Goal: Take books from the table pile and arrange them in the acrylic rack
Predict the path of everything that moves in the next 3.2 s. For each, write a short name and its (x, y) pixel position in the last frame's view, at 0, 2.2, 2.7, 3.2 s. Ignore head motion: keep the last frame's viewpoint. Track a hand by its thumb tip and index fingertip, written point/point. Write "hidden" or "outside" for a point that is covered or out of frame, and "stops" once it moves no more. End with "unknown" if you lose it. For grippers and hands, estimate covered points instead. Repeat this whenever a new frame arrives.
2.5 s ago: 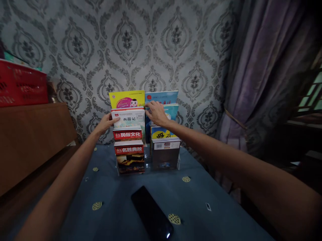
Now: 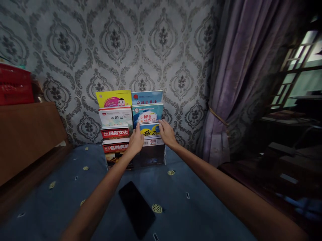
left hand: (141, 135)/(139, 122) (144, 158)/(138, 146) (145, 151)/(140, 139) (144, 156)/(139, 144)
right hand: (159, 124)/(156, 120) (162, 150)/(164, 141) unknown

